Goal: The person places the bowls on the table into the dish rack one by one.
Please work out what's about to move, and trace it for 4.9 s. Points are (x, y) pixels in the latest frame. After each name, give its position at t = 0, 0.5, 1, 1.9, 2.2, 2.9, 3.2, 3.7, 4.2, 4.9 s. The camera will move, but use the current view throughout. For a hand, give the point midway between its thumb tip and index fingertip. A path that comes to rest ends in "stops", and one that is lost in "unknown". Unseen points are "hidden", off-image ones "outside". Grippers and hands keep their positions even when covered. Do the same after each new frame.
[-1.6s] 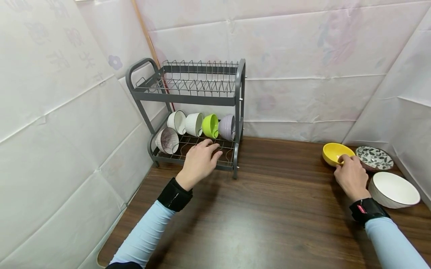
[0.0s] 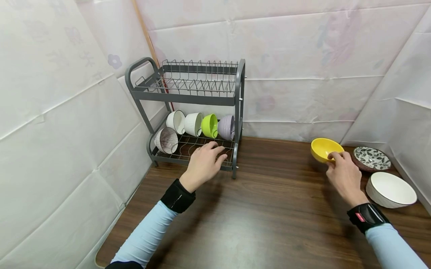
yellow bowl: (327, 149) (317, 148) (304, 146) (285, 150) (276, 153) (266, 156) (265, 158) (261, 157) (240, 149) (198, 135)
left hand: (220, 152) (222, 153) (224, 153) (236, 150) (245, 156) (249, 167) (248, 169) (245, 169) (226, 161) (188, 145)
right hand: (326, 161) (317, 160) (305, 159) (288, 164) (281, 168) (270, 174) (269, 175) (265, 175) (270, 173) (271, 174)

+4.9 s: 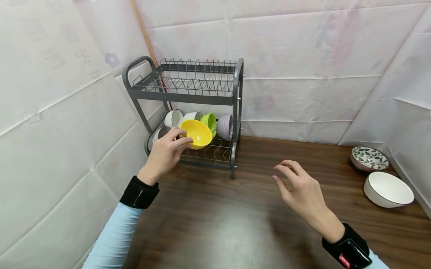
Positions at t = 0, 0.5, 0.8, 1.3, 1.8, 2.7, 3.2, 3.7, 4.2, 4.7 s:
yellow bowl: (197, 134) (185, 130) (180, 135) (182, 142) (186, 142) (186, 142) (183, 142) stops
left hand: (186, 145) (173, 139) (167, 143) (170, 143) (174, 146) (172, 148) (193, 136) (205, 133) (209, 136) unknown
right hand: (270, 174) (271, 176) (271, 177) (272, 177) (272, 178) (273, 178) (277, 177) (296, 167) (321, 166) (349, 176)

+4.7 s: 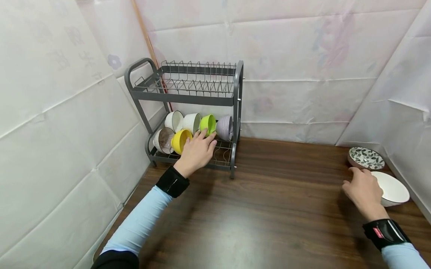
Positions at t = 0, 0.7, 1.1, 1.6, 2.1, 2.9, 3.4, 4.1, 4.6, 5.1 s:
white bowl with dark rim: (388, 189) (388, 189) (388, 189) (383, 187) (378, 184) (355, 178) (342, 174) (322, 168) (310, 166) (295, 164)
right hand: (346, 176) (370, 195) (373, 197) (373, 198) (373, 196) (357, 191) (344, 187) (324, 181) (313, 179) (298, 177)

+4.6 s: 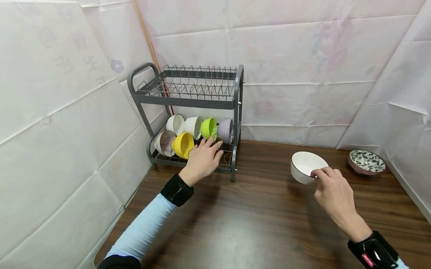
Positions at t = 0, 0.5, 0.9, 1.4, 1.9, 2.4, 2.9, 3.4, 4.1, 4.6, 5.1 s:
white bowl with dark rim: (309, 167) (295, 166) (285, 164) (276, 164) (272, 165) (269, 164) (263, 164) (237, 155) (205, 142) (202, 140) (202, 144)
left hand: (217, 147) (230, 151) (248, 162) (255, 169) (253, 173) (249, 173) (241, 172) (216, 166) (188, 153) (185, 149) (186, 149)
right hand: (313, 181) (298, 179) (290, 177) (281, 180) (277, 180) (273, 180) (269, 180) (282, 175) (286, 181) stops

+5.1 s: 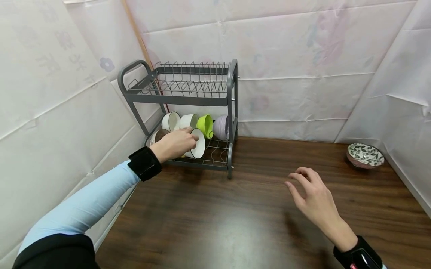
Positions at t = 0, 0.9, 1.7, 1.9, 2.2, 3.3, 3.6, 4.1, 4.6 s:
left hand: (181, 148) (188, 145) (191, 149) (191, 150) (193, 150) (208, 149) (214, 147) (216, 151) (216, 153)
right hand: (284, 182) (284, 183) (284, 182) (286, 182) (286, 182) (320, 172) (334, 165) (362, 165) (363, 165)

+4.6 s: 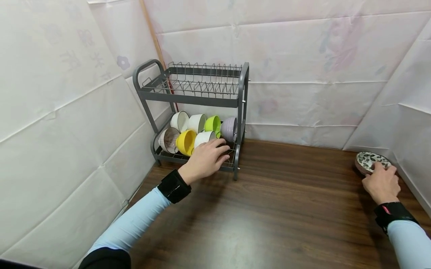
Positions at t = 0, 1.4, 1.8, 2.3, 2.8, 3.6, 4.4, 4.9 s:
leaf-patterned bowl: (372, 163) (362, 163) (351, 161) (335, 152) (312, 150) (275, 158) (265, 160) (246, 155)
left hand: (224, 153) (226, 157) (226, 158) (232, 160) (240, 162) (258, 164) (248, 172) (229, 167)
right hand: (370, 173) (362, 174) (350, 169) (334, 165) (315, 165) (279, 175) (267, 177) (270, 179)

